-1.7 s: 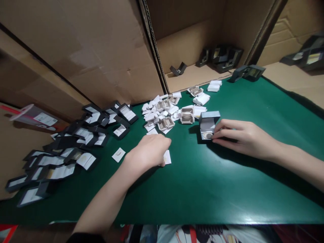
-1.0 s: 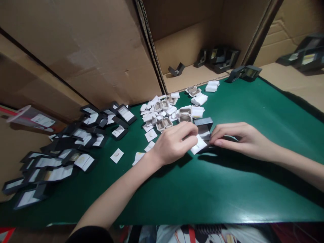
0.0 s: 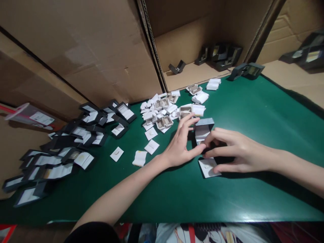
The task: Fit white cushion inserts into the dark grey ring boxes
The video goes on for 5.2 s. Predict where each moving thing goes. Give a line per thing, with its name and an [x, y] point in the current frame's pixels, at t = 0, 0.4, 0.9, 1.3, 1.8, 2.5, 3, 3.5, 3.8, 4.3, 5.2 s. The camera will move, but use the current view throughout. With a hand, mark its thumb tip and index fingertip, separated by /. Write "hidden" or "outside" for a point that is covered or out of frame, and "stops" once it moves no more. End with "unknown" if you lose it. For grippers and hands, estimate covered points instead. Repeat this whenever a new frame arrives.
dark grey ring box: [204, 131] [203, 131] [197, 128] [194, 127] [198, 132] [203, 142] [205, 142] [209, 142] [210, 141] [212, 142] [216, 143]
flat white square insert: [209, 167] [208, 166] [208, 162] [205, 152] [216, 141] [218, 133] [212, 133] [212, 133] [208, 135] [207, 133] [213, 137]
left hand: [205, 147]/[200, 120] [209, 151]/[202, 116] [206, 143]/[193, 112] [205, 140]/[188, 111] [209, 147]/[195, 115] [211, 156]/[204, 121] [215, 159]/[201, 119] [214, 159]/[202, 120] [215, 161]/[202, 119] [218, 164]/[204, 121] [220, 168]/[213, 134]
right hand: [215, 172]/[206, 159] [215, 174]/[203, 159] [215, 171]/[203, 155] [212, 154]/[206, 152] [220, 134]/[212, 131] [225, 128]/[212, 126] [222, 131]/[210, 125] [221, 132]/[223, 130] [218, 135]/[220, 133] [217, 130]/[219, 133] [221, 132]/[224, 132]

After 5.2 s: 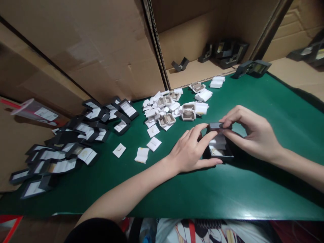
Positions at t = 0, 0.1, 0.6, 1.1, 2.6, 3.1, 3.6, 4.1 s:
dark grey ring box: [219, 141] [219, 140] [219, 140] [219, 141] [223, 132] [227, 126] [226, 128] [225, 124]
flat white square insert: [217, 134] [217, 134] [217, 133] [218, 134] [222, 124] [226, 121] [225, 122] [223, 118]
white ring cushion insert: [188, 115] [188, 115] [188, 115] [188, 115] [191, 116] [190, 122] [189, 127] [193, 129]
left hand: [222, 166]/[216, 132] [222, 165]/[216, 131] [222, 164]/[213, 128] [222, 164]/[215, 129] [186, 131]/[195, 119] [185, 129]/[189, 117] [191, 134]/[191, 126] [192, 135]/[193, 123]
right hand: [224, 130]/[227, 129] [223, 128]/[225, 128] [225, 127]/[225, 128] [227, 126]/[224, 132] [228, 122]/[223, 118] [230, 119]/[226, 113] [229, 121]/[224, 112] [229, 118]/[228, 109]

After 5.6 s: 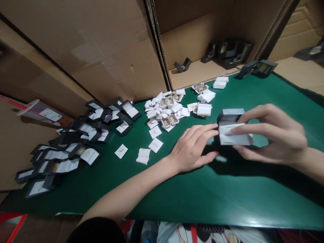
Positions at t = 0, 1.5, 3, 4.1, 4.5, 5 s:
dark grey ring box: [231, 123] [210, 117] [211, 121] [212, 125] [213, 127] [215, 128]
white ring cushion insert: [234, 134] [220, 124] [214, 131] [206, 136] [206, 137] [207, 140]
left hand: [217, 155]/[218, 135] [208, 150]/[212, 142] [206, 141]/[208, 131] [214, 142]/[202, 134] [209, 142]/[205, 134] [208, 143]/[206, 140]
right hand: [232, 142]/[233, 132] [225, 131]/[223, 123] [218, 137]/[211, 131] [219, 133]/[216, 131] [219, 136]/[217, 135] [219, 138]/[218, 137]

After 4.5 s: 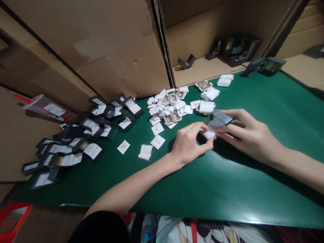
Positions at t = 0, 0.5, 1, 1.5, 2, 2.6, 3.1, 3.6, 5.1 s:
dark grey ring box: [217, 124] [219, 125] [217, 125] [217, 125] [218, 124] [216, 122] [206, 127] [210, 136] [107, 128]
white ring cushion insert: [209, 134] [209, 137] [205, 134] [206, 135] [206, 134] [205, 135] [204, 135] [210, 143] [109, 130]
flat white square insert: [124, 147] [124, 147] [124, 147] [124, 147] [124, 147] [124, 147] [124, 147] [124, 147] [146, 140]
white ring cushion insert: [145, 152] [145, 152] [145, 152] [145, 152] [145, 152] [145, 152] [145, 152] [145, 152] [157, 152]
left hand: [212, 140]/[208, 132] [210, 140]/[209, 138] [211, 142]/[207, 142] [214, 145]/[208, 140] [214, 147]/[213, 137] [215, 157]/[214, 136] [202, 148]/[214, 136] [219, 159]/[200, 120] [165, 162]/[163, 143]
right hand: [222, 134]/[220, 132] [222, 136]/[221, 134] [222, 137]/[222, 138] [228, 135]/[222, 135] [229, 133]/[222, 134] [228, 133]/[216, 132] [233, 126]/[226, 132] [234, 122]/[227, 127] [255, 104]/[263, 101]

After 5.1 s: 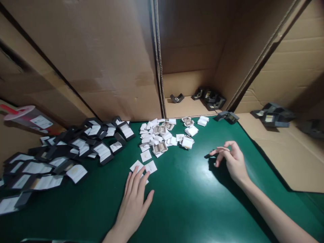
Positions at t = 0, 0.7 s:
flat white square insert: [136, 166] [175, 152]
flat white square insert: [151, 167] [186, 159]
left hand: [151, 191]/[152, 173] [187, 170]/[192, 163]
right hand: [221, 150]/[226, 148] [222, 141]/[219, 139]

